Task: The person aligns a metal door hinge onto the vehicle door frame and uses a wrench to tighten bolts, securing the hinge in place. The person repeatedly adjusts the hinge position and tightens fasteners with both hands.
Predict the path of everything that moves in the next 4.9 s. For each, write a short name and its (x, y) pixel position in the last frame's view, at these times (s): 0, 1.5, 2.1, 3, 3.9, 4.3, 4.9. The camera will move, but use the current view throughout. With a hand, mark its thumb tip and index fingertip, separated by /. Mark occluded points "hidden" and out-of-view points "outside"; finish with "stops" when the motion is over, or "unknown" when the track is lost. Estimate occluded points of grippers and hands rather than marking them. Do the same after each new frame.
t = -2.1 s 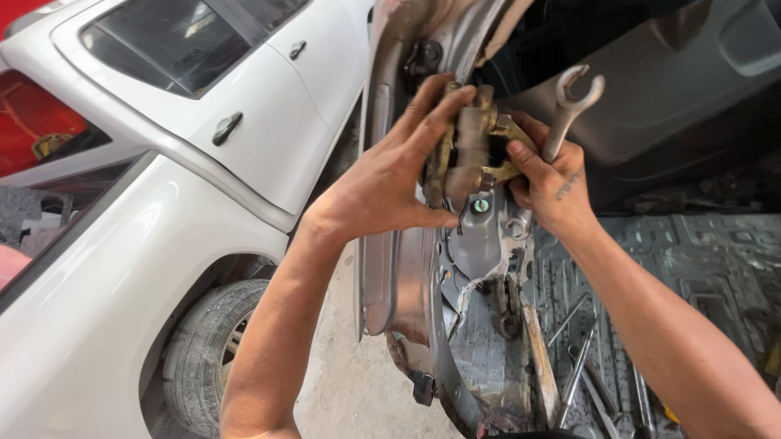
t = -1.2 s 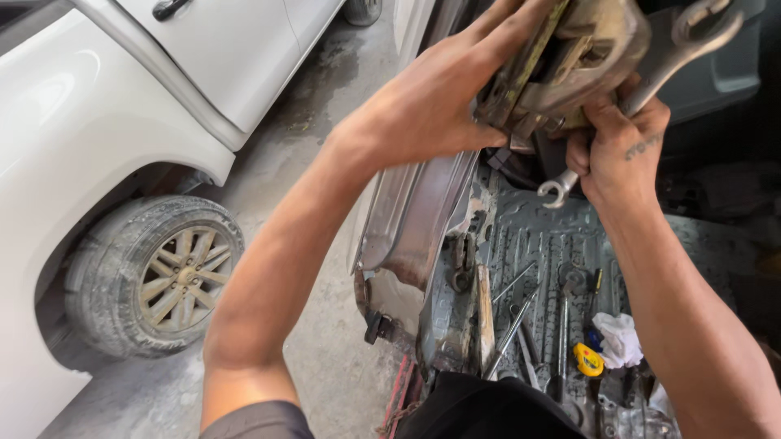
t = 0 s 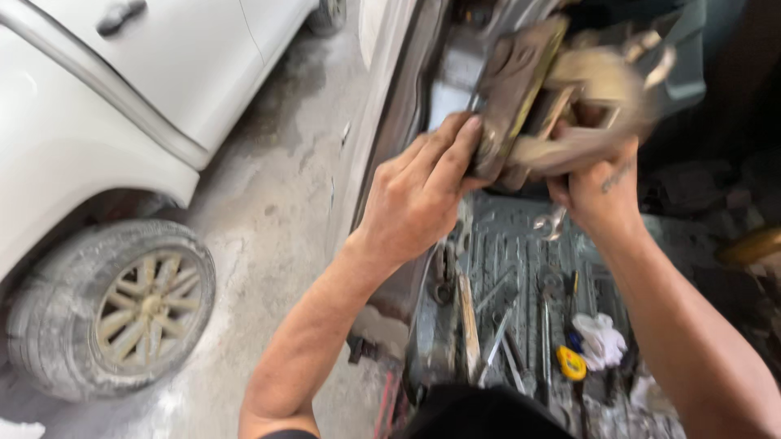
brass-colored metal clamp (hinge): (555, 107) (616, 85) (638, 99) (479, 127) (396, 141) (281, 200) (277, 266)
silver open-end wrench: (604, 140) (629, 164) (620, 218) (550, 160) (481, 167) (395, 253) (340, 297)
left hand: (481, 171)/(470, 115) (526, 169)/(492, 102) (541, 229)/(479, 144) (483, 129)/(426, 67) (409, 150)/(369, 107) (274, 198)/(210, 141) (287, 257)/(137, 177)
right hand: (563, 125)/(545, 138) (624, 111)/(604, 122) (623, 138)/(616, 140) (519, 157)/(509, 144) (458, 171)/(446, 188) (379, 250)/(355, 243) (337, 295)/(305, 281)

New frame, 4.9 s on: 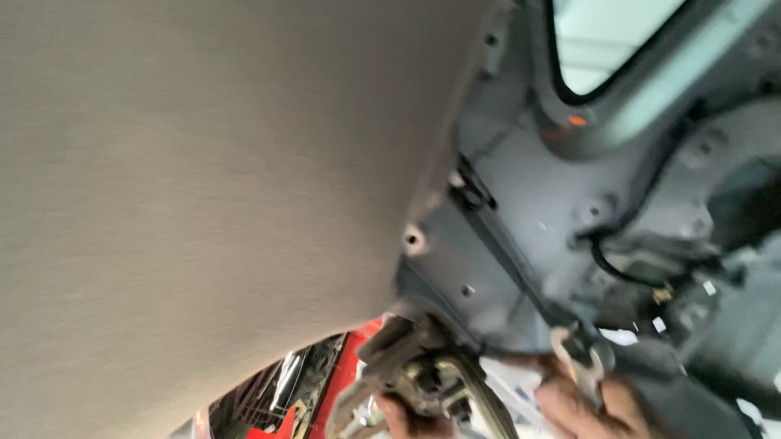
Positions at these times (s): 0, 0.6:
brass-colored metal clamp (hinge): (415, 376) (401, 362)
silver open-end wrench: (588, 384) (646, 425)
left hand: (365, 393)/(365, 345) (366, 380)/(378, 317)
right hand: (565, 383)/(561, 351) (630, 430)/(628, 388)

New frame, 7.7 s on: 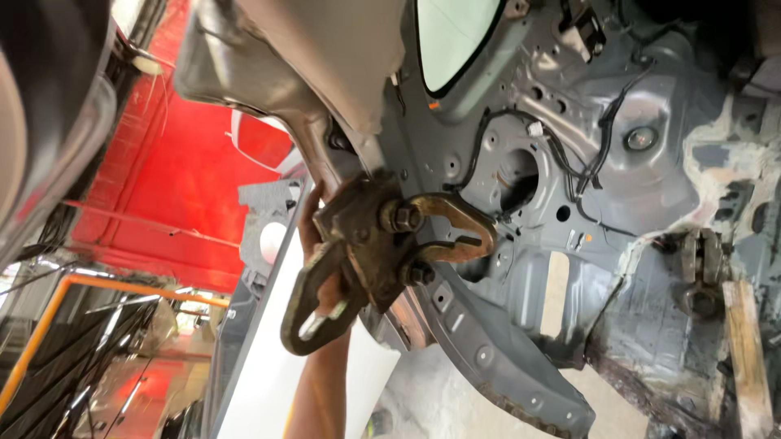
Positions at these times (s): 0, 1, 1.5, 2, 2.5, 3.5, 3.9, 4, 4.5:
brass-colored metal clamp (hinge): (378, 244) (387, 235) (387, 227) (389, 225) (391, 225) (386, 230) (394, 230) (393, 226) (394, 218)
silver open-end wrench: hidden (502, 259) (462, 311) (437, 346) (476, 336) (505, 270) (475, 325) (470, 327) (558, 328)
left hand: (322, 245)/(333, 189) (329, 232)/(348, 177) (333, 222)/(351, 171) (335, 218)/(353, 167) (335, 216)/(351, 165) (330, 225)/(351, 166) (331, 221)/(353, 158) (332, 216)/(351, 156) (347, 224)/(367, 161)
right hand: (742, 284)/(756, 271) (493, 278)/(489, 257) (466, 316)/(450, 314) (446, 336)/(427, 351) (485, 330)/(468, 343) (501, 265)/(509, 285) (483, 309)/(477, 343) (480, 309)/(469, 341) (567, 328)/(549, 343)

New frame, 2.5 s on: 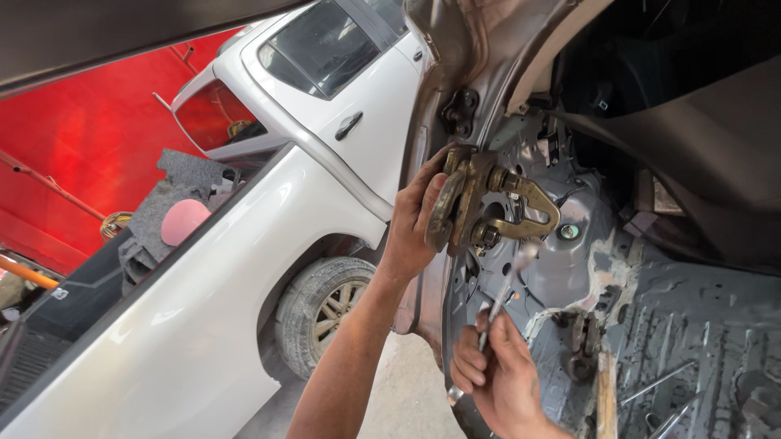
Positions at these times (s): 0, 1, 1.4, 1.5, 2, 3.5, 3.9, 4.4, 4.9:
brass-colored metal clamp (hinge): (476, 201) (480, 201) (490, 202) (493, 198) (499, 191) (496, 194) (500, 192) stops
silver open-end wrench: (491, 320) (506, 281) (491, 310) (492, 309) (553, 325) (641, 331) (658, 270) (605, 274) (691, 291)
left hand: (442, 176)/(455, 147) (447, 178)/(458, 147) (455, 175)/(468, 141) (458, 171)/(470, 138) (454, 185)/(473, 148) (485, 197)/(467, 159) (490, 192)/(467, 152) (497, 197)/(468, 144) (499, 191)/(468, 138)
right hand: (502, 315)/(479, 325) (508, 274)/(501, 297) (504, 297)/(487, 327) (508, 294)/(486, 322) (562, 324)/(538, 339) (639, 348)/(641, 324) (658, 296)/(660, 263) (603, 276)/(601, 237) (634, 274)/(642, 259)

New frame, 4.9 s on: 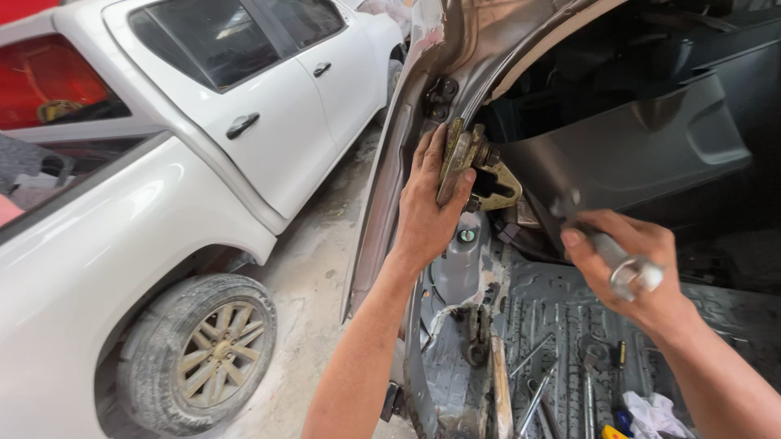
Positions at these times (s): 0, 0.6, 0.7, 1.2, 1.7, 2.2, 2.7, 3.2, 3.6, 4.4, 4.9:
silver open-end wrench: (604, 246) (498, 231) (494, 231) (541, 216) (582, 93) (490, 234) (515, 225) (557, 143) (555, 97) (475, 238) (497, 231)
left hand: (470, 169)/(440, 123) (471, 170)/(442, 124) (471, 170)/(442, 124) (469, 178)/(438, 120) (471, 178)/(441, 123) (468, 171)/(442, 123) (468, 173)/(441, 126) (468, 173)/(439, 129) (467, 179)/(448, 143) (470, 172)/(442, 128) (470, 180)/(441, 122)
right hand: (567, 238)/(569, 228) (483, 243)/(484, 227) (480, 244)/(481, 226) (514, 213)/(513, 206) (564, 95)/(558, 112) (487, 242)/(482, 227) (488, 227)/(495, 213) (521, 156)/(523, 149) (557, 86)/(546, 106) (477, 258)/(467, 238) (477, 246)/(490, 228)

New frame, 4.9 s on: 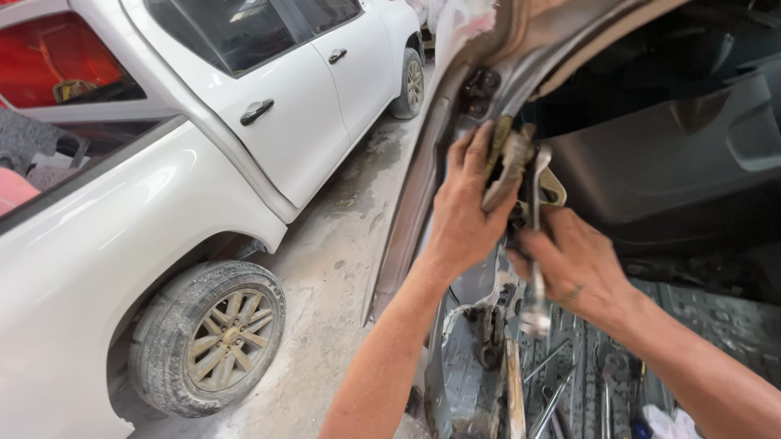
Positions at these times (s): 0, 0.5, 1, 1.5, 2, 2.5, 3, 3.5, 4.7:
brass-colored metal clamp (hinge): (515, 171) (519, 165) (517, 170) (521, 167) (524, 163) (525, 162) stops
silver open-end wrench: (535, 238) (649, 80) (568, 241) (542, 237) (654, 155) (699, 143) (545, 238) (580, 249) (653, 60)
left hand: (512, 183)/(485, 119) (517, 188)/(488, 119) (516, 183)/(486, 119) (521, 185)/(489, 119) (523, 192)/(492, 116) (529, 187)/(492, 116) (534, 183)/(494, 116) (531, 191)/(493, 115) (527, 190)/(495, 113)
right hand: (512, 253)/(526, 234) (653, 63)/(632, 95) (553, 226)/(558, 217) (530, 254)/(523, 228) (608, 132)/(594, 165) (689, 113)/(667, 142) (529, 244)/(525, 227) (540, 236)/(547, 227) (637, 44)/(629, 82)

